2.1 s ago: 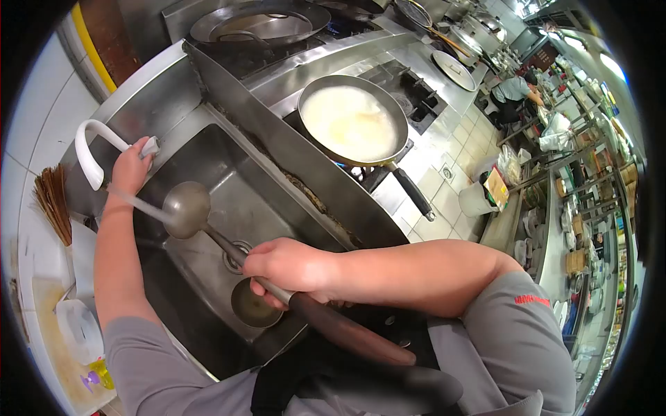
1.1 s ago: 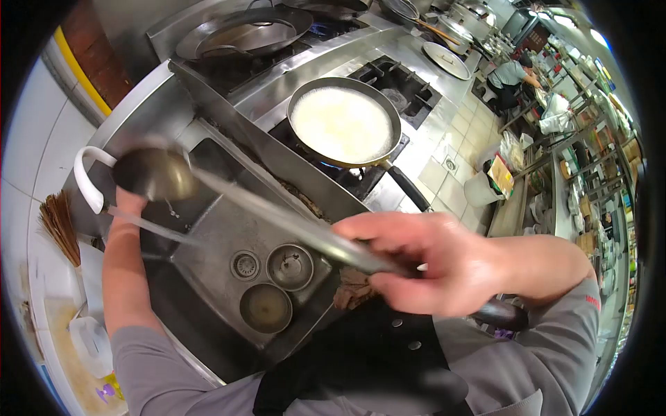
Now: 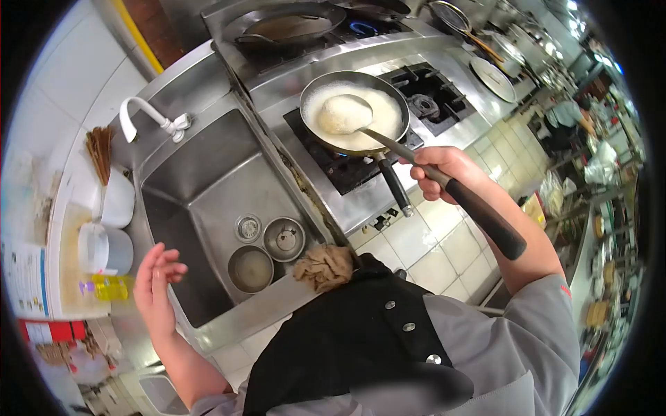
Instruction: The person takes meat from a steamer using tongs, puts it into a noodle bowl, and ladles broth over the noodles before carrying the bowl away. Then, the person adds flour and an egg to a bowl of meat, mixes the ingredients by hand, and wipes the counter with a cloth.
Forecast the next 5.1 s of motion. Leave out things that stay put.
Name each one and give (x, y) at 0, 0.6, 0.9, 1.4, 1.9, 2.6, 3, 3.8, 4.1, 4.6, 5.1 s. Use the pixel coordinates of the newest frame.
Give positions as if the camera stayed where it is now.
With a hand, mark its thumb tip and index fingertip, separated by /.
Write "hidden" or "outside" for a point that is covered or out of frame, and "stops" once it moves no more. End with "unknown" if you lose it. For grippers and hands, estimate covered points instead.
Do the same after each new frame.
long metal ladle with dark handle: (404, 152) (447, 135) (430, 128) (424, 148) (445, 136) (462, 128) (465, 127) (521, 172) (554, 226) (582, 293) (584, 314)
black frying pan: (354, 113) (354, 113) (354, 113) (354, 113) (353, 112) (354, 114) (356, 114) (443, 119) (502, 152) (565, 224) (585, 275)
left hand: (162, 265)/(165, 245) (395, 200)/(398, 203) (394, 180)/(402, 187) (395, 175)/(402, 185) (400, 173)/(403, 183) (411, 173)/(410, 184) (410, 180)/(406, 188) (458, 201)/(453, 201) (503, 218)/(501, 217) (558, 257)/(557, 256) (576, 267)/(575, 264)
right hand: (418, 157)/(406, 161) (464, 151)/(451, 146) (440, 144)/(430, 129) (430, 147)/(420, 151) (459, 149)/(444, 141) (470, 141)/(459, 127) (474, 141)/(462, 126) (528, 189)/(522, 169) (554, 241)/(554, 224) (580, 299)/(582, 291) (582, 316)/(582, 315)

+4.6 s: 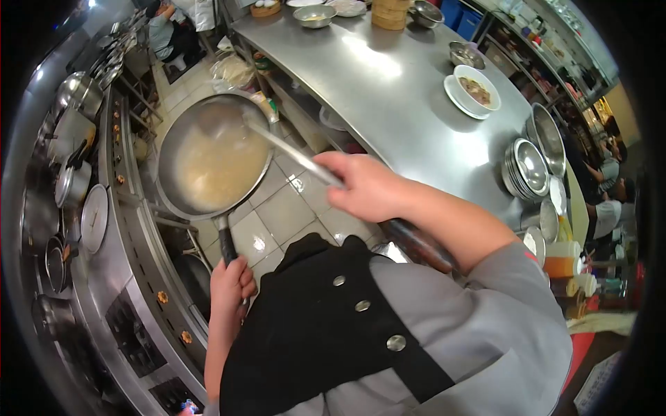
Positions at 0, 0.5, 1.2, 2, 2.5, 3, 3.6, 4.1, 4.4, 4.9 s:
long metal ladle with dark handle: (323, 173) (382, 111) (389, 77) (482, 69) (500, 97) (493, 92) (445, 69) (476, 61) (501, 77) (511, 101)
black frying pan: (215, 157) (295, 51) (369, 28) (398, 15) (410, 12) (411, 13) (406, 13) (417, 19) stops
small peeled boiled egg: hidden (295, 85) (351, 53) (457, 42) (482, 67) (483, 79) stops
small peeled boiled egg: hidden (305, 99) (357, 71) (463, 56) (486, 82) (472, 96) stops
left hand: (243, 258)/(242, 265) (280, 143)/(275, 144) (330, 97)/(324, 98) (352, 73)/(347, 73) (359, 62)/(354, 63) (361, 63)/(356, 63) (361, 68)/(356, 67) (364, 69)/(361, 69) (366, 67)/(362, 67) (366, 61)/(362, 61)
right hand: (333, 191)/(320, 163) (383, 128)/(384, 112) (395, 80)/(390, 86) (488, 61)/(471, 62) (499, 93)/(497, 96) (488, 98)/(496, 92) (454, 72)/(444, 73) (487, 54)/(466, 58) (507, 70)/(494, 73) (510, 95)/(510, 102)

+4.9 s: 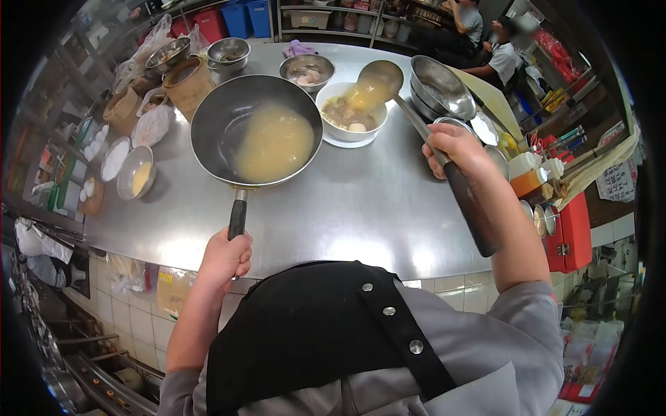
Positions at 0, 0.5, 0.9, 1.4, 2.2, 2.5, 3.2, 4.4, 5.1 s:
long metal ladle with dark handle: (431, 139) (398, 150) (370, 195) (410, 164) (431, 138) (420, 138) (373, 200) (440, 129) (446, 123)
right hand: (432, 141)/(425, 132) (412, 177)/(400, 143) (376, 198)/(359, 188) (420, 155)/(392, 154) (431, 148)/(427, 130) (427, 163)/(419, 131) (379, 196)/(356, 196) (445, 122)/(439, 129) (448, 118)/(444, 127)

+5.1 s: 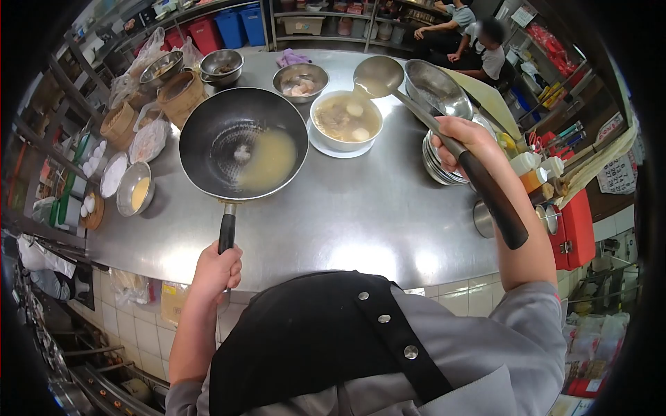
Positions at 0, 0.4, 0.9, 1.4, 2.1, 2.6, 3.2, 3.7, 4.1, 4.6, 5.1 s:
long metal ladle with dark handle: (441, 132) (438, 140) (441, 137) (350, 213) (376, 206) (443, 241) outside outside outside hidden hidden
black frying pan: (243, 144) (247, 142) (248, 147) (240, 161) (247, 173) (290, 207) outside outside outside hidden hidden
left hand: (238, 251)/(234, 254) (239, 252)/(235, 255) (241, 255)/(235, 258) (226, 263)/(221, 266) (217, 269)/(213, 270) (235, 301)/(231, 301) outside outside/(523, 415) outside/(543, 413) outside outside
right hand: (443, 127)/(439, 135) (443, 144)/(434, 135) (452, 136)/(431, 129) (361, 234)/(352, 201) (378, 213)/(372, 189) (445, 244)/(440, 212) outside outside unknown

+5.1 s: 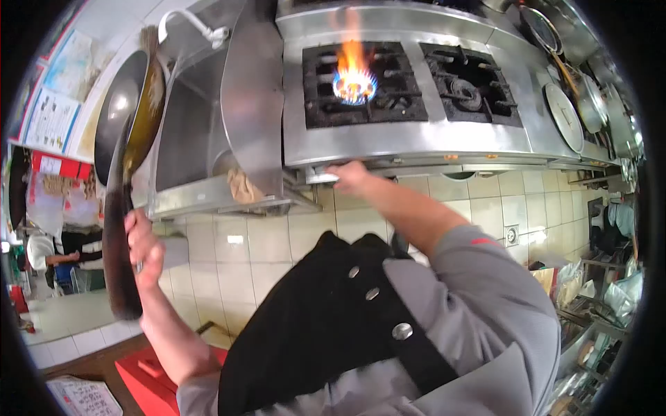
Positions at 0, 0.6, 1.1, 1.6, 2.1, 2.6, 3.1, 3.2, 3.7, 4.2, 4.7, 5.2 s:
long metal ladle with dark handle: (117, 182) (89, 210) (88, 133) (237, 33) (319, 65) (332, 84) (306, 97) (306, 97) (306, 97) hidden hidden hidden
black frying pan: (130, 116) (105, 132) (176, 14) outside (368, 47) (371, 58) stops
stove gas valve knob: (329, 172) (325, 179) (330, 179) (327, 184) (331, 189) hidden hidden hidden hidden hidden hidden hidden
left hand: (131, 217)/(129, 227) (113, 253)/(116, 255) (133, 202)/(144, 199) (310, 115)/(307, 131) (367, 134)/(366, 139) (368, 127)/(368, 134) (284, 255)/(291, 255) (269, 289)/(275, 289) (150, 362)/(148, 361) (153, 408)/outside (153, 414)/outside outside
right hand: (327, 170)/(334, 174) (321, 166)/(325, 163) (324, 165)/(321, 169) (318, 173)/(317, 177) (320, 173)/(320, 178) (313, 171)/(314, 176) (330, 174)/(333, 182) (333, 185)/(338, 195) (240, 252)/(247, 250) (184, 241)/(187, 237) (112, 292)/(115, 289) (118, 324)/(119, 321)

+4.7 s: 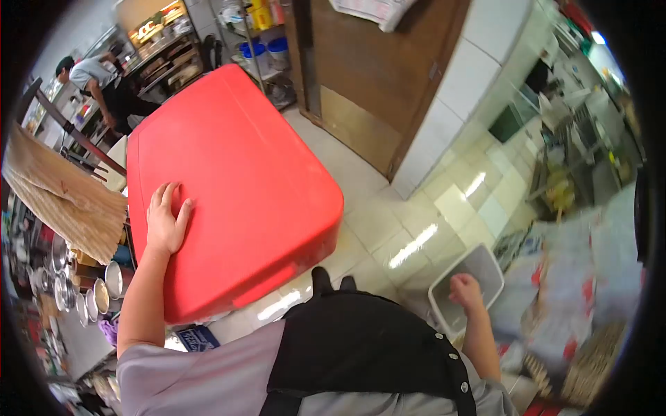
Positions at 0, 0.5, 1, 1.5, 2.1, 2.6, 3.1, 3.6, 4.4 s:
left hand: (188, 202)/(174, 184) (175, 178)/(159, 175) (158, 194)/(143, 205) (142, 219)/(130, 240) (136, 98)/(131, 109) (117, 82)/(114, 86) (103, 127)/(102, 133) (84, 166)/(85, 171) (60, 236)/(63, 243)
right hand: (450, 282)/(449, 284) (430, 192)/(431, 194) (360, 103)/(361, 107) (309, 89)/(312, 92) (248, 71)/(251, 71) (180, 90)/(183, 90) (151, 100)/(154, 100) (81, 156)/(83, 157) (56, 261)/(59, 264)

